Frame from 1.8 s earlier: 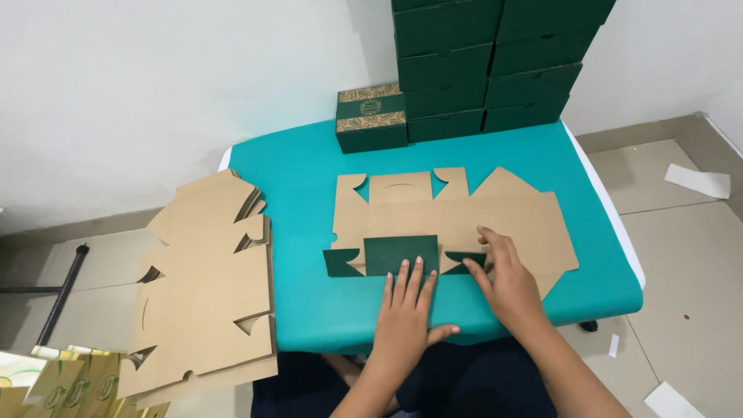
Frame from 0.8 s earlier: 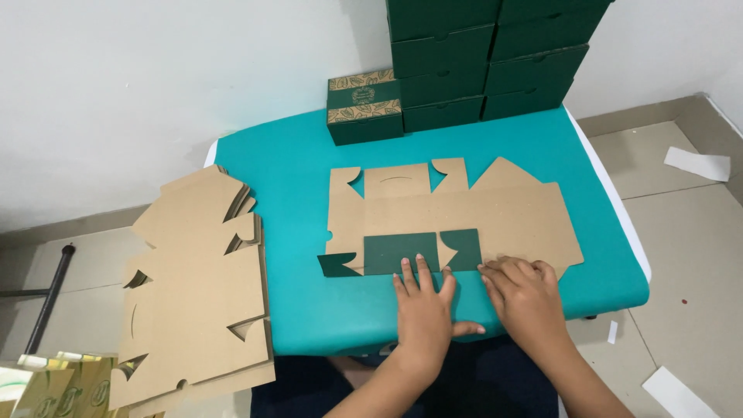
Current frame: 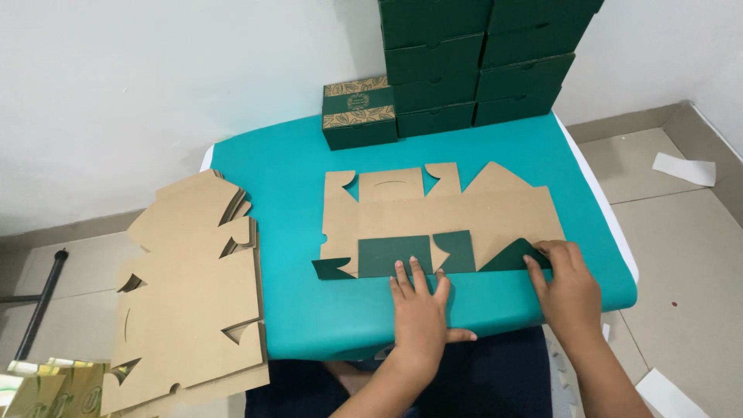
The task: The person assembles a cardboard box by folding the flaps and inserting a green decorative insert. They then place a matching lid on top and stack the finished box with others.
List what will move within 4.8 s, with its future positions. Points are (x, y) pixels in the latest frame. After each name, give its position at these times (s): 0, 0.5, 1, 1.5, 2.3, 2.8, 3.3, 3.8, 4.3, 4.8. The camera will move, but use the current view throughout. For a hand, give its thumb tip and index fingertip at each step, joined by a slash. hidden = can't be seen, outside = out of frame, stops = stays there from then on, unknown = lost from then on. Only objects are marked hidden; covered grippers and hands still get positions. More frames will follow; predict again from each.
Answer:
green and brown folding cardboard box: (443, 219) (447, 219) (450, 217) (448, 216) (445, 218) (441, 219) (451, 263) (525, 244) (453, 254) (451, 254)
left hand: (477, 342)/(439, 273) (476, 340)/(439, 273) (490, 339)/(439, 271) (559, 356)/(543, 266) (561, 341)/(550, 266) (559, 342)/(560, 282) (551, 392)/(565, 381) (399, 307)/(404, 294) (354, 307)/(344, 282) (346, 304)/(349, 290)
right hand: (527, 260)/(537, 248) (477, 292)/(478, 270) (528, 276)/(529, 260) (559, 272)/(577, 240) (513, 219)/(525, 186) (505, 195)/(509, 158) (539, 249)/(539, 248) (500, 348)/(485, 327) (367, 283)/(364, 260) (374, 299)/(368, 283)

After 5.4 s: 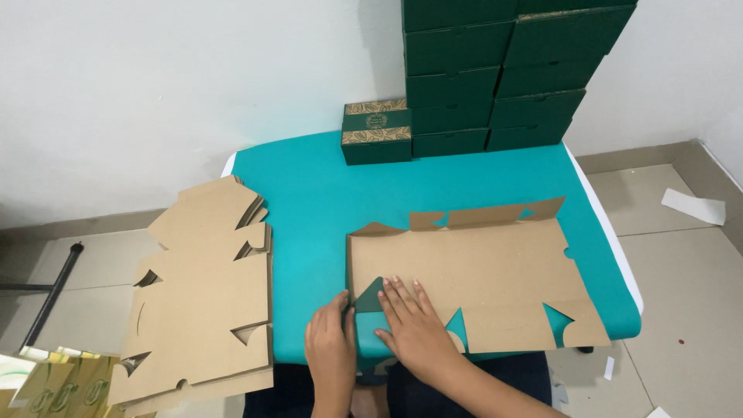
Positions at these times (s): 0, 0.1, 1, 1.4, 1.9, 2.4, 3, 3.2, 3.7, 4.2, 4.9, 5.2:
green and brown folding cardboard box: (459, 271) (459, 270) (457, 269) (455, 267) (456, 263) (455, 259) (436, 264) (429, 265) stops
left hand: (353, 312)/(348, 297) (359, 322)/(356, 304) (370, 329)/(355, 304) (404, 349)/(377, 309) (455, 354)/(423, 296) (463, 364)/(428, 295) (455, 362)/(435, 292) (462, 358)/(429, 294) (465, 362)/(439, 296) (460, 361)/(439, 297) (460, 360)/(439, 297) (475, 353)/(431, 293)
right hand: (375, 331)/(378, 290) (372, 333)/(375, 292) (444, 340)/(427, 317) (441, 342)/(425, 319) (437, 302)/(441, 283) (439, 324)/(433, 295) (505, 321)/(506, 294) (487, 289)/(500, 263) (467, 333)/(465, 302) (526, 357)/(510, 300) (552, 324)/(553, 286) (543, 302)/(562, 264)

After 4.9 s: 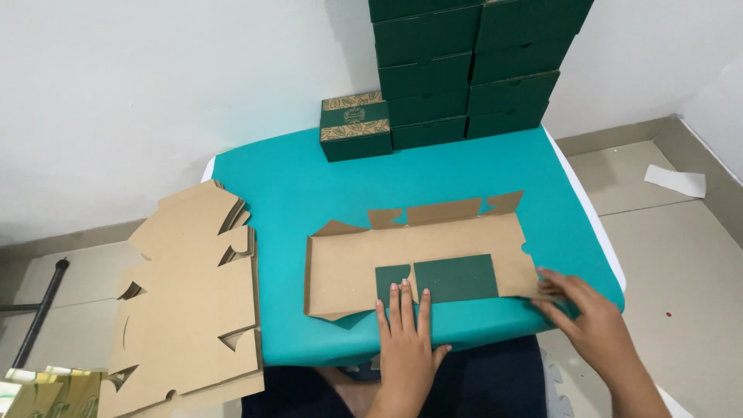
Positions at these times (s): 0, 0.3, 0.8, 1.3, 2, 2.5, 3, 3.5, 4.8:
left hand: (451, 350)/(426, 289) (464, 342)/(416, 286) (472, 254)/(441, 205) (472, 262)/(442, 221) (444, 287)/(457, 277) (438, 290)/(453, 267) (386, 312)/(371, 281) (430, 325)/(424, 292) (459, 291)/(460, 290)
right hand: (538, 308)/(538, 270) (529, 287)/(546, 248) (544, 295)/(533, 284) (516, 296)/(508, 281) (497, 286)/(493, 265) (464, 291)/(464, 281) (461, 285)/(462, 281) (461, 288)/(464, 284) (460, 292)/(471, 296)

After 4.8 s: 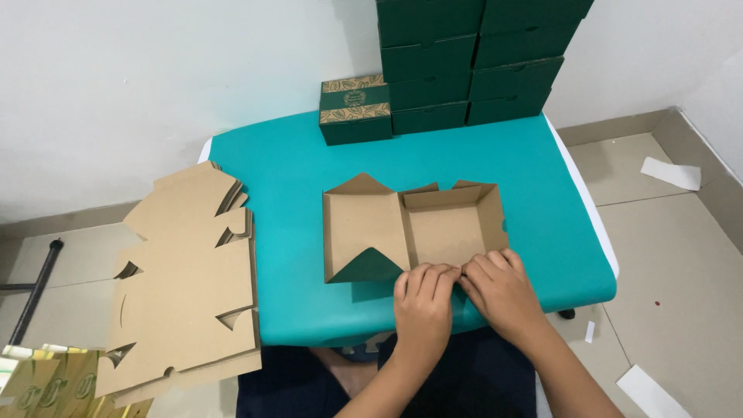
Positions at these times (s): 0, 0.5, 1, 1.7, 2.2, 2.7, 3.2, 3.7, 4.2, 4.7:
green and brown folding cardboard box: (412, 230) (427, 221) (432, 223) (431, 224) (428, 223) (427, 222) (429, 221) (421, 193) (396, 153) (400, 163)
left hand: (457, 273)/(458, 273) (421, 268)/(424, 273) (446, 320)/(425, 272) (413, 286)/(416, 261) (415, 292)/(406, 279) (431, 296)/(406, 261) (435, 294)/(408, 240) (351, 193)/(350, 175) (357, 154)/(355, 141) (364, 153)/(357, 137)
right hand: (458, 275)/(469, 280) (504, 238)/(512, 206) (471, 287)/(461, 290) (445, 270)/(441, 255) (429, 283)/(423, 274) (429, 284)/(425, 278) (429, 287)/(426, 279) (454, 224)/(462, 229) (432, 155)/(427, 154) (451, 130)/(444, 123)

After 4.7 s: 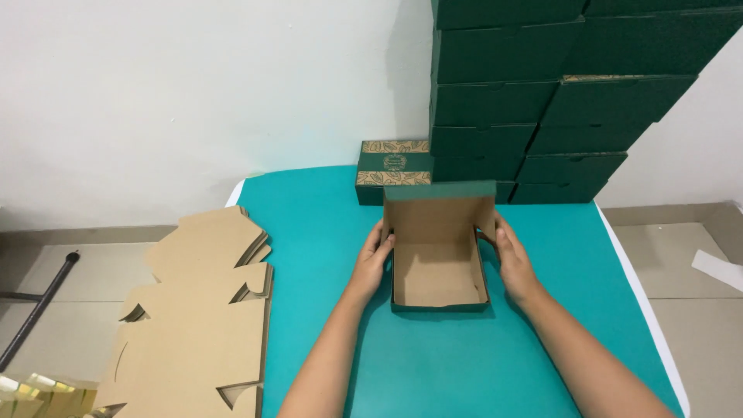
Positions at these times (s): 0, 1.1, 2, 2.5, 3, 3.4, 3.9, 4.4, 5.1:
green and brown folding cardboard box: (438, 244) (439, 261) (445, 265) (442, 265) (428, 258) stops
left hand: (400, 229)/(394, 208) (388, 246)/(392, 205) (396, 275)/(400, 223) (388, 265)/(397, 222) (375, 248)/(383, 213) (371, 246)/(381, 214) (385, 265)/(389, 218) (376, 250)/(382, 213) (380, 265)/(385, 221)
right hand: (499, 221)/(489, 206) (487, 256)/(469, 211) (507, 260)/(471, 218) (489, 252)/(470, 219) (478, 260)/(466, 227) stops

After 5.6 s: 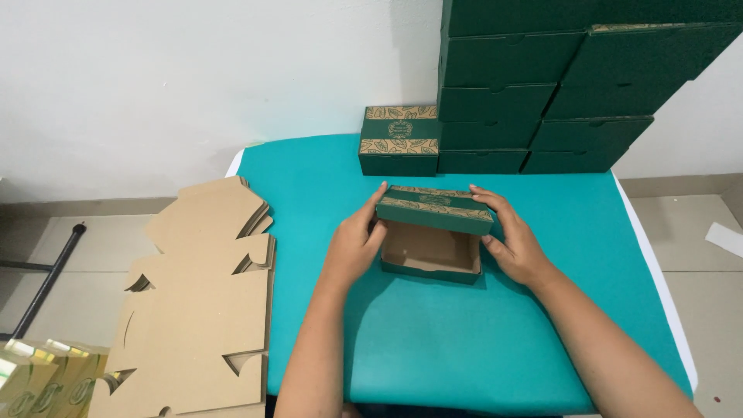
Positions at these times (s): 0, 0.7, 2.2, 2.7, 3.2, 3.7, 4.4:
left hand: (378, 225)/(384, 186) (381, 234)/(390, 191) (469, 276)/(470, 260) stops

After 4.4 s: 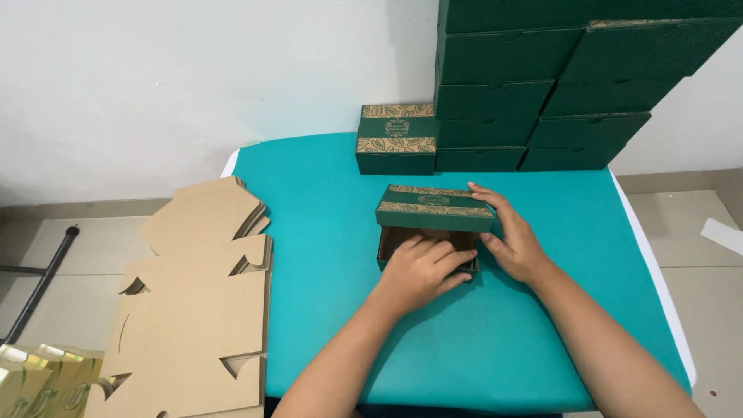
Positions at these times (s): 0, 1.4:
right hand: (482, 228)/(469, 196) (475, 243)/(466, 201)

